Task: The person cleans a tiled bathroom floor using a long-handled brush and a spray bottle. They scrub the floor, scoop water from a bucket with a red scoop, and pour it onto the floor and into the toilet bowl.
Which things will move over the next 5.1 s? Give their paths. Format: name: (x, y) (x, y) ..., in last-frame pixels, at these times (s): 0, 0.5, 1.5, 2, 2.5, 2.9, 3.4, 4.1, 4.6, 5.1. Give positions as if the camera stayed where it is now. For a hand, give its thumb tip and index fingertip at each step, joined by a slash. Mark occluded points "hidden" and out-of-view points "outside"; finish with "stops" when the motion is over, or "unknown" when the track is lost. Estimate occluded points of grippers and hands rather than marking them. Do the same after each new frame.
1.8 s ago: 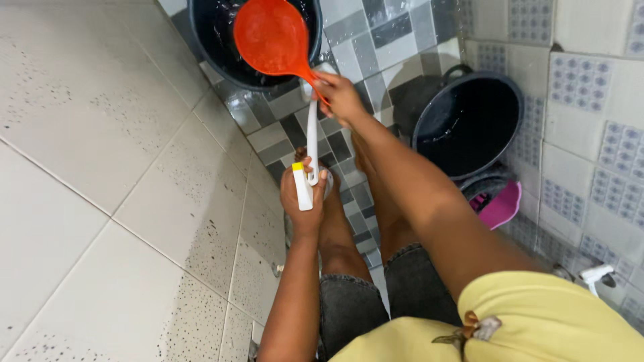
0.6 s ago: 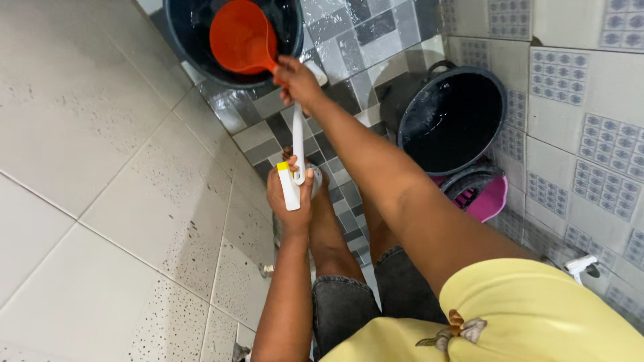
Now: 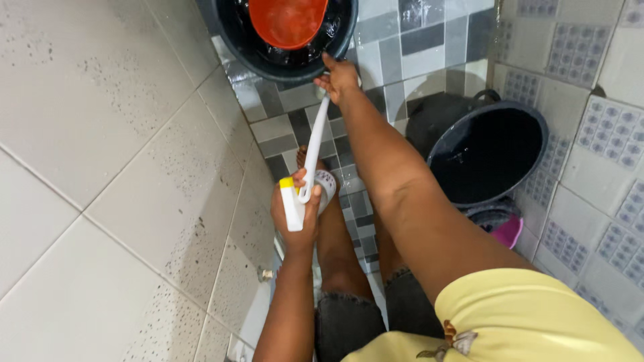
red plastic water scoop: (288, 18) (297, 1) (398, 51) stops
dark blue water bucket: (286, 30) (307, 23) (412, 47) stops
white long-handled scrub brush: (318, 136) (320, 124) (324, 145) (325, 163) (312, 151) (266, 142) (315, 62) (345, 95) (335, 105) (324, 90)
white spray bottle with yellow nozzle: (302, 199) (301, 193) (319, 204) (330, 230) (274, 236) (270, 240) (265, 247) (280, 242) (276, 242) (281, 239)
left hand: (318, 185)/(302, 182) (319, 179)/(301, 174) (344, 191)/(326, 177) (345, 235)/(331, 213) (290, 229)/(276, 226) (283, 231)/(271, 230) (279, 236)/(266, 234) (295, 235)/(283, 232) (290, 235)/(280, 231) (297, 235)/(286, 231)
right hand: (324, 55)/(324, 60) (365, 32)/(375, 30) (381, 131)/(373, 135) (352, 185)/(345, 173) (351, 197)/(349, 178) (299, 172)/(296, 153) (313, 83)/(317, 65) (357, 133)/(359, 125) (359, 154)/(362, 135) (343, 135)/(343, 114)

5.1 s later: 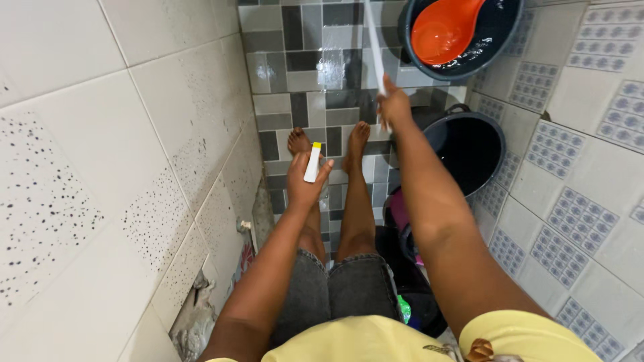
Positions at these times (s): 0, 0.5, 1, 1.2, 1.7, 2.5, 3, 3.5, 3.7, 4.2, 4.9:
white long-handled scrub brush: (375, 48) (381, 133) (383, 130) (383, 142) (378, 138) (337, 117) (329, 101) (305, 114) (294, 102) (291, 116) (300, 112)
white spray bottle with yellow nozzle: (313, 165) (327, 173) (358, 202) (352, 209) (321, 210) (278, 221) (272, 221) (269, 215) (269, 217) (268, 214) (266, 212)
left hand: (332, 163)/(318, 160) (345, 174)/(331, 166) (372, 202)/(360, 196) (364, 208)/(354, 205) (330, 204)/(322, 209) (287, 212)/(281, 216) (281, 212)/(276, 215) (278, 206)/(273, 207) (278, 208)/(273, 209) (277, 205)/(272, 206) (275, 202)/(269, 203)
right hand: (378, 96)/(383, 78) (388, 177)/(391, 163) (391, 173)/(395, 159) (396, 184)/(399, 169) (391, 189)/(396, 174) (350, 147)/(351, 139) (338, 106)/(336, 101) (316, 135)/(315, 119) (297, 116)/(299, 98) (305, 142)/(306, 126) (318, 141)/(315, 143)

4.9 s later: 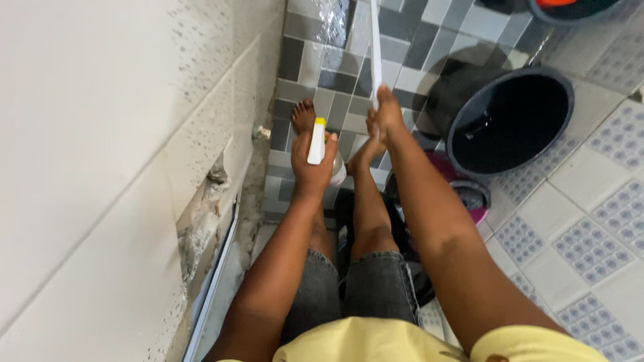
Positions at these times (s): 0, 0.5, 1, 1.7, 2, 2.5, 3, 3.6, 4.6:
white long-handled scrub brush: (375, 42) (367, 45) (364, 47) (379, 45) (387, 34) (387, 32) (390, 27) (375, 52) (403, 72)
right hand: (384, 84)/(376, 86) (377, 86)/(369, 86) (375, 90)/(369, 90) (387, 81)/(383, 81) (394, 63)/(395, 60) (393, 52)/(396, 49) (394, 43)/(399, 36) (385, 80)/(391, 77) (418, 116)/(422, 110)

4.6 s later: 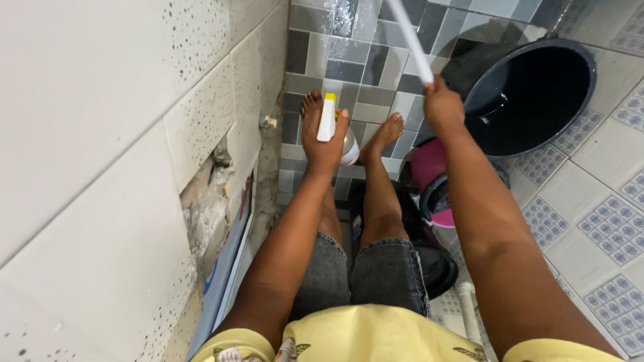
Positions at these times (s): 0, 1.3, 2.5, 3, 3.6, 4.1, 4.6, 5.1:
white long-handled scrub brush: (410, 35) (439, 71) (386, 88) (381, 78) (374, 66) (373, 80) (351, 80) (420, 88)
white spray bottle with yellow nozzle: (331, 123) (351, 134) (357, 158) (343, 122) (341, 111) (341, 115) stops
left hand: (344, 112)/(335, 110) (367, 126)/(359, 125) (370, 150)/(353, 141) (356, 114)/(343, 109) (353, 103)/(339, 98) (354, 107)/(339, 101) stops
right hand: (428, 82)/(433, 75) (427, 109)/(431, 111) (393, 152)/(400, 149) (373, 41)/(377, 46) (383, 103)/(392, 99) (405, 125)/(407, 116) (371, 121)/(373, 119) (409, 110)/(399, 118)

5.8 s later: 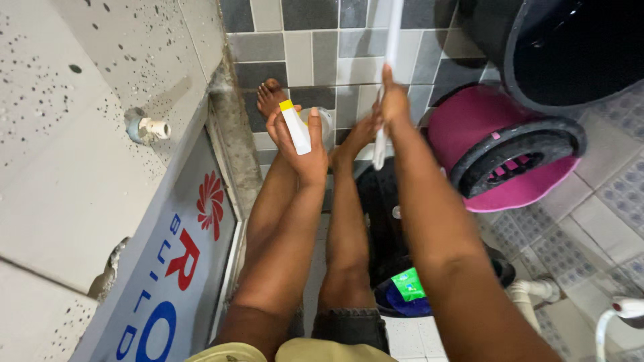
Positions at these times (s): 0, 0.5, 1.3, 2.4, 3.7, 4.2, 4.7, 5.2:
white long-handled scrub brush: (392, 48) (355, 56) (400, 36) (423, 29) (460, 13) outside outside (447, 3)
left hand: (316, 111)/(295, 106) (320, 119)/(300, 113) (318, 117)/(299, 111) (309, 119)/(288, 113) (309, 113)/(285, 107) (309, 110)/(287, 104) (309, 110)/(285, 105) (307, 112)/(281, 105)
right hand: (388, 72)/(379, 103) (357, 86)/(356, 113) (406, 69)/(411, 88) (442, 1)/(418, 26) (445, 25)/(436, 30) (435, 2)/(435, 6) (440, 7)/(437, 11) (429, 15)/(432, 17)

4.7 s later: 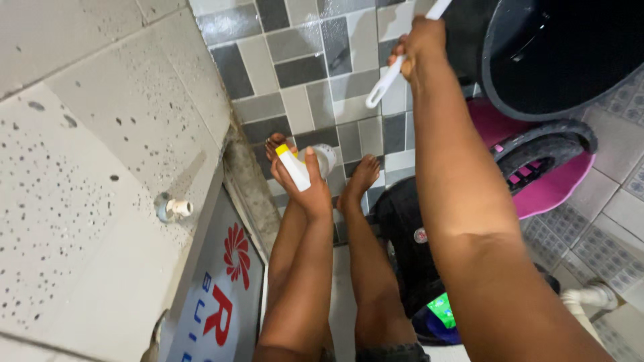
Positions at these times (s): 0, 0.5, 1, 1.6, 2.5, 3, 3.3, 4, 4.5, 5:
white long-handled scrub brush: (435, 14) (414, 25) (424, 22) (410, 38) (382, 39) (388, 29) (407, 29) (372, 36) (404, 38) (421, 43)
right hand: (408, 30)/(407, 34) (400, 39)/(404, 39) (404, 39)/(408, 41) (395, 60)/(400, 59) (392, 38)/(367, 57) (399, 13)/(376, 38) outside/(414, 11) (378, 34)/(359, 63) (412, 25)/(396, 51) (416, 43)/(397, 64)

